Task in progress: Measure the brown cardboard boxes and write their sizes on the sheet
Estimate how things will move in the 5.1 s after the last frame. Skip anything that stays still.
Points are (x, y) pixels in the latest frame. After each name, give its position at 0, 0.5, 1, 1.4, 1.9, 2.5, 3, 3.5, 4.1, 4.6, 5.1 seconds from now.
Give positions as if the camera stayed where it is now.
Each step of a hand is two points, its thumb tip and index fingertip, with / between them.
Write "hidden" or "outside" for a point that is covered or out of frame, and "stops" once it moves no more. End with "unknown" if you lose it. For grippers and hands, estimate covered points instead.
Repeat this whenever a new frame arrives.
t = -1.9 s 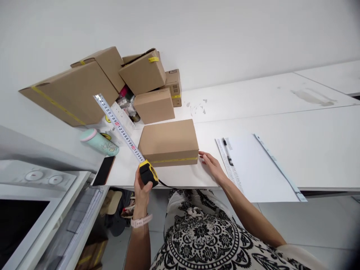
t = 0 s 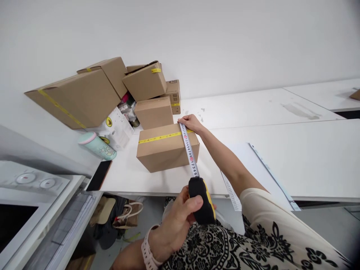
yellow and black tape measure: (201, 200) (204, 196) (201, 196) (183, 181) (161, 135) (157, 136) stops
black and white pen: (224, 159) (224, 159) (224, 159) (224, 159) (225, 159) (250, 154) stops
left hand: (200, 195)/(203, 191) (202, 190)/(207, 187) (200, 195)/(204, 188) (190, 192)/(178, 160) (167, 140)/(157, 123) (231, 177)/(229, 165) stops
right hand: (177, 120)/(180, 125) (176, 122)/(181, 125) (178, 119)/(182, 124) (197, 154)/(187, 153) (223, 155)/(223, 152) (243, 144)/(237, 150) (231, 151)/(234, 153) (231, 153)/(237, 156) stops

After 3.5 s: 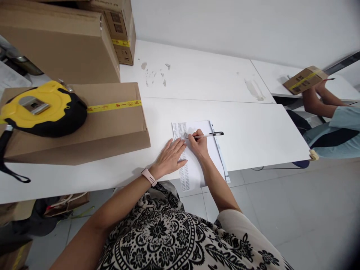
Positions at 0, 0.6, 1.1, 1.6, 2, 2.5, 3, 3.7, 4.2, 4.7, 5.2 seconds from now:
black and white pen: (205, 135) (204, 135) (205, 135) (205, 135) (205, 135) (205, 135) (206, 135) (206, 135) (207, 135) (208, 135) (198, 141)
right hand: (189, 135)/(194, 138) (188, 135)/(194, 139) (189, 135)/(194, 139) (189, 135)/(194, 138) (190, 135)/(194, 139) (190, 135)/(195, 138) (190, 135)/(195, 138) (190, 135)/(195, 138) (191, 135)/(196, 138) (191, 135)/(196, 138) (197, 133)/(192, 127)

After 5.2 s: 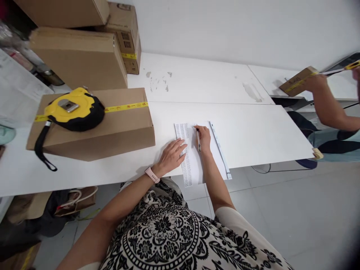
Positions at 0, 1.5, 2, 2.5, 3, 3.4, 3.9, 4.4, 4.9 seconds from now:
brown cardboard box with yellow tape stripe: (94, 126) (94, 126) (94, 126) (98, 122) (123, 150) stops
yellow and black tape measure: (75, 110) (107, 179) (51, 179) (53, 172) (42, 156) (48, 151) (53, 149) (18, 151) (17, 149)
black and white pen: (199, 140) (183, 156) stops
left hand: (185, 154)/(187, 147) (94, 203)/(96, 157) (46, 198)/(41, 165) (37, 185)/(44, 160) (9, 150)/(36, 150) (20, 142)/(42, 146) (27, 141)/(47, 146) outside/(2, 147) outside/(4, 146)
right hand: (199, 133)/(193, 127) (136, 167)/(140, 166) (155, 145)/(159, 144) (154, 136)/(159, 135) (161, 124)/(166, 133) (164, 125)/(167, 133) (163, 129)/(161, 130) (162, 131)/(158, 137) (162, 131)/(158, 137)

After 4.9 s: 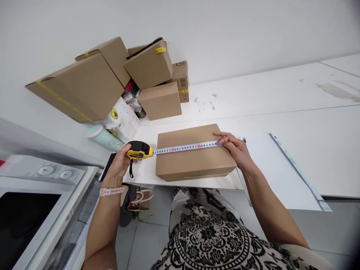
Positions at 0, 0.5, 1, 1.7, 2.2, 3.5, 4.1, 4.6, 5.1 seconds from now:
brown cardboard box with yellow tape stripe: (195, 152) (195, 152) (195, 152) (195, 152) (195, 152) (195, 152) (193, 157) (186, 136) (186, 136)
yellow and black tape measure: (138, 151) (138, 151) (137, 152) (207, 224) (259, 251) hidden (141, 181) (198, 207) (216, 202)
left hand: (132, 145)/(136, 148) (132, 145)/(136, 148) (133, 148)/(137, 149) (211, 242)/(217, 203) outside/(256, 227) unknown
right hand: (222, 141)/(218, 146) (222, 141)/(217, 144) (223, 141)/(216, 142) (210, 117)/(205, 117) (202, 124)/(201, 128) (240, 138)/(231, 139) (233, 151)/(236, 135) (219, 115)/(218, 111) (205, 101)/(202, 101)

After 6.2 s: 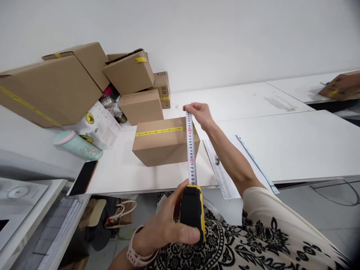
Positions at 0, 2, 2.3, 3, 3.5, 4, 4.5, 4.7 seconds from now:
yellow and black tape measure: (192, 215) (160, 128) stops
black and white pen: (215, 155) hidden (239, 140) (237, 143) stops

